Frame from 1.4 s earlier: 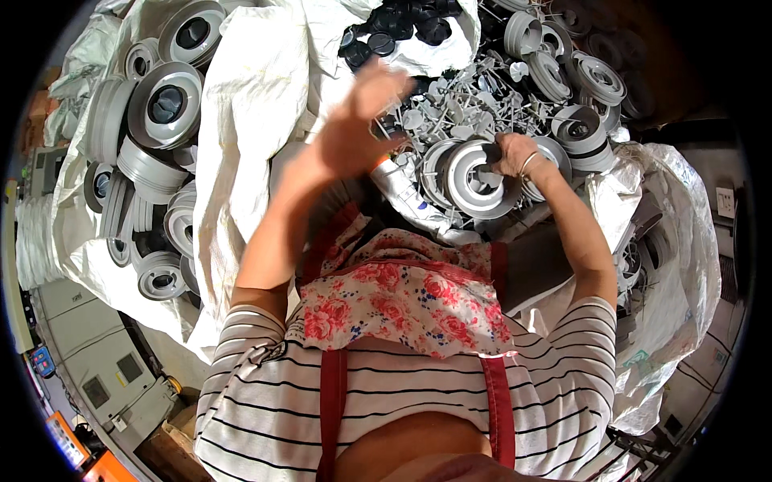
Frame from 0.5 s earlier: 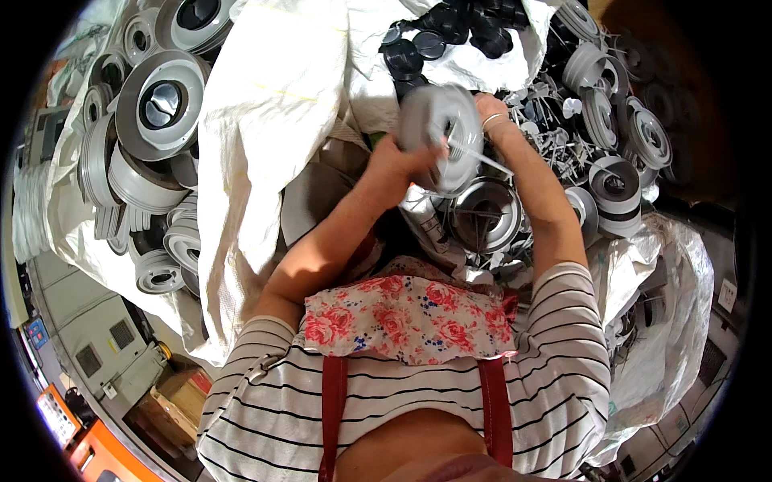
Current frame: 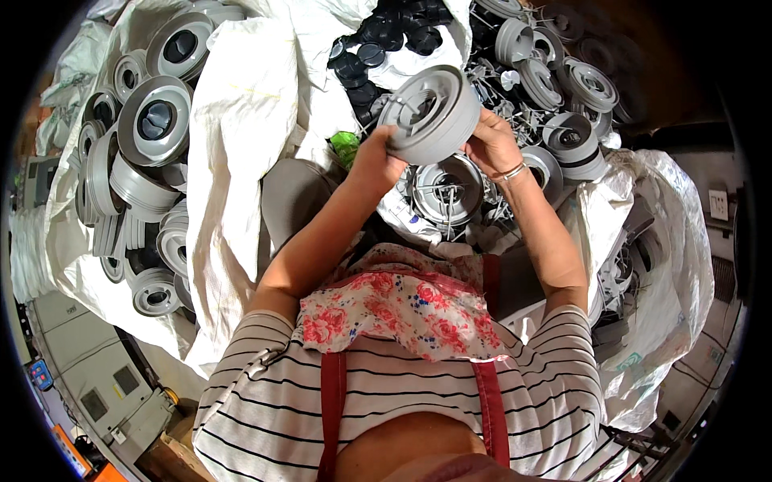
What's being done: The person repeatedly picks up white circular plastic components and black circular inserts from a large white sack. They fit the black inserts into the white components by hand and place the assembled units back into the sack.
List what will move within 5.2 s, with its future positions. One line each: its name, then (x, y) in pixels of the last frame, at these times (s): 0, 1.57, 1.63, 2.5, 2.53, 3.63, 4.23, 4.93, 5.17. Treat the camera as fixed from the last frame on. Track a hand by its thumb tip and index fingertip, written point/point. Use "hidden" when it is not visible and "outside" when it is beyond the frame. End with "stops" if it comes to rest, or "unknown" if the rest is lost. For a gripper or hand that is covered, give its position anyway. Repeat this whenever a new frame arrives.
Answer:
grey-white round plastic lid: (431, 114) (418, 164) (419, 166) (101, 36) (99, 50) (178, 83) stops
grey-white round plastic lid: (448, 189) hidden hidden (446, 187) (447, 186) (435, 185) (419, 128) (420, 143) (420, 152)
black threaded insert: hidden (434, 169) (434, 171) hidden hidden (183, 82) stops
black threaded insert: hidden hidden hidden hidden hidden (407, 95) (490, 101) (433, 142) (432, 152)
left hand: (390, 122)/(403, 115) (410, 163)/(429, 164) (411, 165)/(429, 165) outside/(113, 11) (264, 15)/(179, 12) (415, 152)/(414, 158) (385, 120)/(391, 118) (414, 155)/(425, 150) (413, 158)/(425, 156)
right hand: (464, 115)/(458, 109) (437, 198)/(424, 154) (436, 199)/(425, 152) (450, 174)/(474, 155) (451, 173)/(473, 156) (411, 96)/(411, 94) (493, 127)/(500, 124) (440, 174)/(448, 123) (444, 187)/(431, 141)

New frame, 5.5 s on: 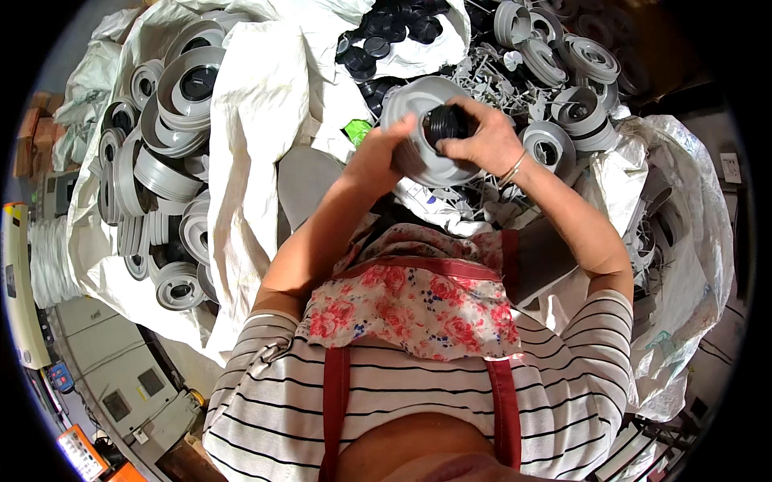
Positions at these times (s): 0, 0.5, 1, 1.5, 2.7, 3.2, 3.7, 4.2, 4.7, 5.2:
grey-white round plastic lid: (431, 130) (420, 120) (157, 9) (195, 47) stops
grey-white round plastic lid: (545, 152) (545, 152) (542, 156) (469, 120) (407, 40) (411, 50) (466, 103) (487, 101) (491, 111) (483, 94)
black threaded insert: (448, 128) (435, 121) (319, 73) (197, 50) stops
black threaded insert: hidden hidden hidden hidden hidden hidden (530, 95) (500, 105) (503, 114) (478, 132)
left hand: (419, 122)/(432, 122) (426, 143)/(422, 140) (212, 20)/(119, 54) (458, 112)/(451, 106) (430, 52)/(404, 46) (431, 52)/(405, 49) (472, 95)/(474, 96) (477, 94)/(484, 91) (477, 93)/(489, 94) (486, 119)/(476, 83)
right hand: (445, 151)/(446, 105) (438, 118)/(442, 147) (532, 137)/(541, 111) (491, 114)/(506, 107) (532, 58)/(536, 66) (509, 83)/(507, 79) (522, 107)/(531, 104) (494, 118)/(496, 77) (497, 127)/(491, 86) (502, 82)/(489, 119)

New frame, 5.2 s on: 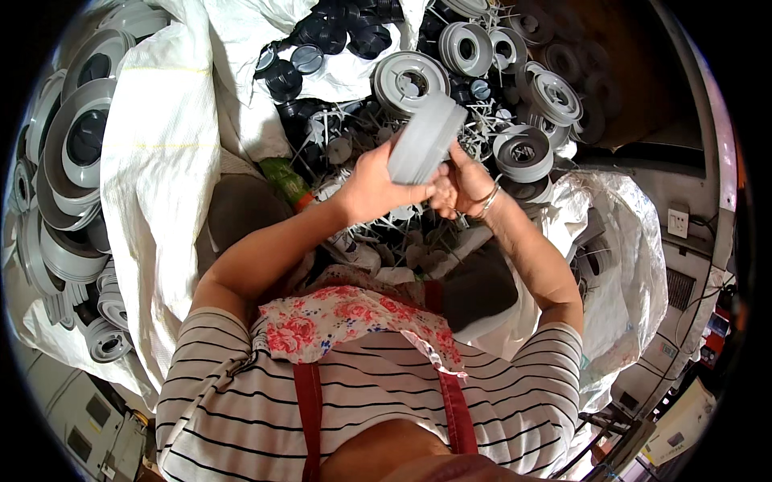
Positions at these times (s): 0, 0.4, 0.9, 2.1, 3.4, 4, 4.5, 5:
grey-white round plastic lid: (427, 141) (388, 194) stops
grey-white round plastic lid: (410, 84) (410, 84) (405, 75) (441, 117) (336, 77) stops
grey-white round plastic lid: (466, 49) (470, 49) (472, 157) (467, 178) (411, 135) (402, 113) (445, 144) (442, 153)
black threaded insert: (412, 180) (388, 192) stops
black threaded insert: hidden hidden hidden (455, 119) (337, 77) stops
black threaded insert: hidden hidden hidden hidden hidden (450, 99) (453, 146) (453, 155)
left hand: (429, 192)/(425, 139) (404, 130)/(401, 105) (416, 116)/(407, 88) (436, 112)/(444, 107) (414, 110)/(418, 116) (412, 105)/(413, 99) (441, 130)/(449, 131) (437, 143)/(447, 139)
right hand: (454, 130)/(428, 169) (460, 74)/(463, 70) (468, 170)/(476, 169) (445, 142)/(462, 95) (455, 123)/(455, 114) (451, 114)/(459, 112) (453, 173)/(456, 119) (447, 176)/(451, 135)

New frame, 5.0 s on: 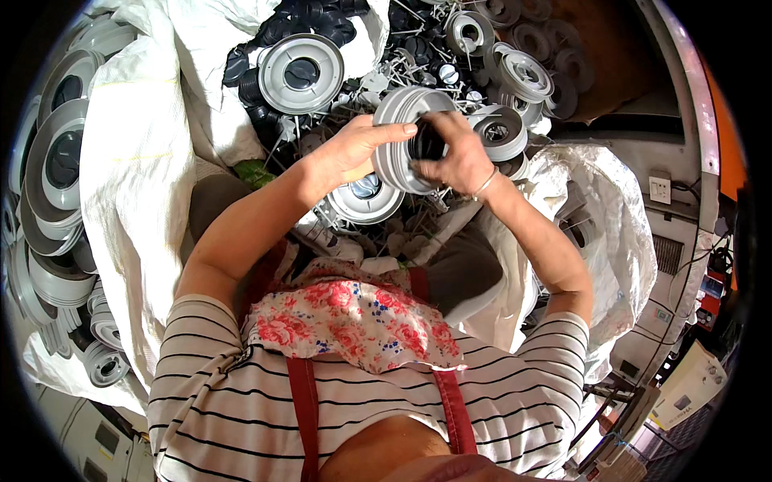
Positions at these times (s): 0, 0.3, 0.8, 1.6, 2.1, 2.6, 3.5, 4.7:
grey-white round plastic lid: (414, 139) (339, 40) (232, 45) stops
grey-white round plastic lid: (497, 133) (498, 130) (416, 123) (376, 80) (423, 127) (415, 112) (268, 13) (268, 13)
grey-white round plastic lid: (507, 165) (507, 165) (507, 165) (507, 165) (507, 165) (507, 165) (434, 113) (418, 126)
black threaded insert: (426, 140) (326, 25) (229, 43) stops
black threaded insert: hidden hidden hidden (423, 75) (435, 128) (429, 110) (269, 9) (269, 9)
left hand: (408, 129)/(418, 124) (390, 89)/(339, 44) (394, 108)/(399, 112) (389, 102)/(382, 84) (412, 129)/(424, 118) (420, 136)/(425, 114) (403, 93)/(413, 97) (409, 110)/(420, 110)
right hand: (421, 161)/(422, 120) (458, 151)/(465, 125) (438, 147)/(442, 142) (415, 99)/(426, 65) (439, 159)/(422, 111) (436, 128)/(435, 127) (478, 96)/(471, 90) (426, 155)/(430, 99)

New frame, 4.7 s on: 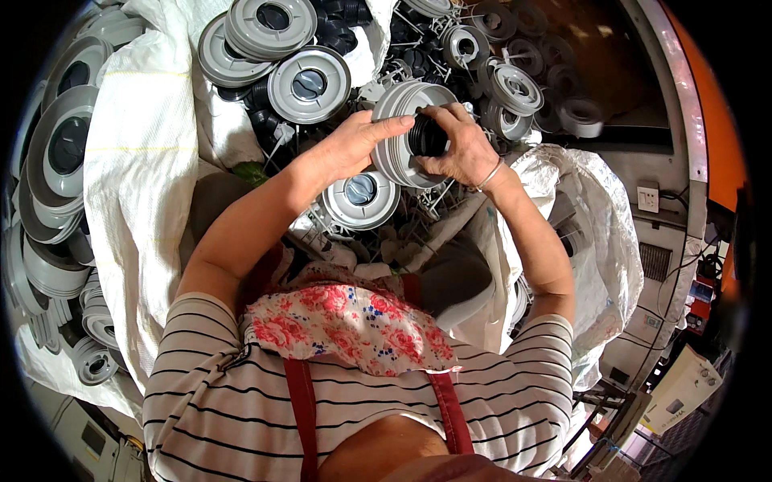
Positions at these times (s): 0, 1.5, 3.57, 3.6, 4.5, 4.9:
grey-white round plastic lid: (416, 134) (294, 124) stops
grey-white round plastic lid: hidden (459, 160) (417, 127) (416, 129) (418, 124) (407, 127)
black threaded insert: (427, 135) (295, 125) stops
left hand: (408, 119)/(417, 120) (406, 181)/(427, 127) (419, 141)/(424, 120) (419, 143)/(422, 121) (424, 156)/(424, 130) (427, 151)/(419, 117)
right hand: (421, 162)/(426, 109) (487, 133)/(488, 134) (417, 135)/(434, 114) (417, 135)/(433, 115) (425, 131)/(427, 129) (437, 127)/(425, 152)

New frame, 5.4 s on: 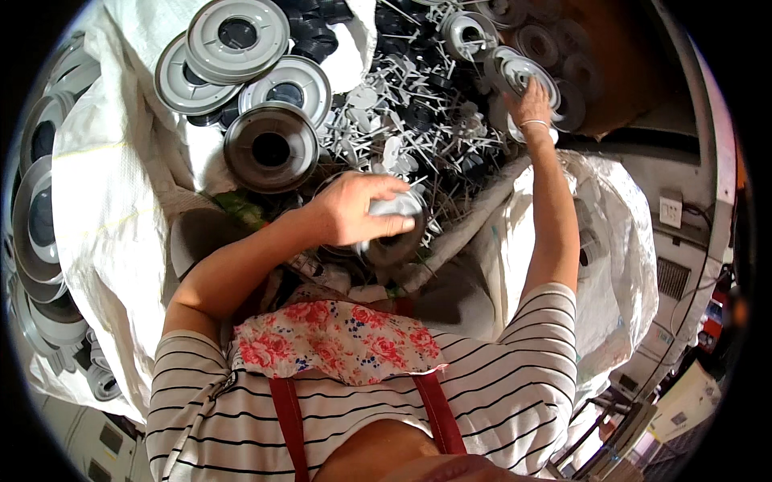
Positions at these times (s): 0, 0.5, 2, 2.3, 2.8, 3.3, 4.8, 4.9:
grey-white round plastic lid: (527, 82) (396, 117) (403, 168) (403, 140) (358, 213) stops
grey-white round plastic lid: (514, 118) (514, 118) (514, 118) (514, 118) (515, 113) (344, 89) (347, 54) (348, 53)
black threaded insert: (411, 192) (406, 238) (406, 238) (406, 238) (406, 238) (406, 238) hidden hidden
black threaded insert: hidden hidden (418, 169) (423, 146) (356, 211) stops
left hand: (401, 229)/(403, 190) (356, 131)/(367, 112) (389, 148)/(406, 148) (405, 177)/(403, 145) (383, 166)/(384, 150) (349, 105)/(347, 103) (348, 143)/(323, 111) (353, 142)/(327, 110)
right hand: (507, 95)/(526, 79) (449, 85)/(433, 84) (424, 199)/(402, 144) (425, 137)/(420, 167) (484, 113)/(505, 111) (449, 91)/(447, 76) (483, 43)/(504, 19) (479, 41)/(501, 21)

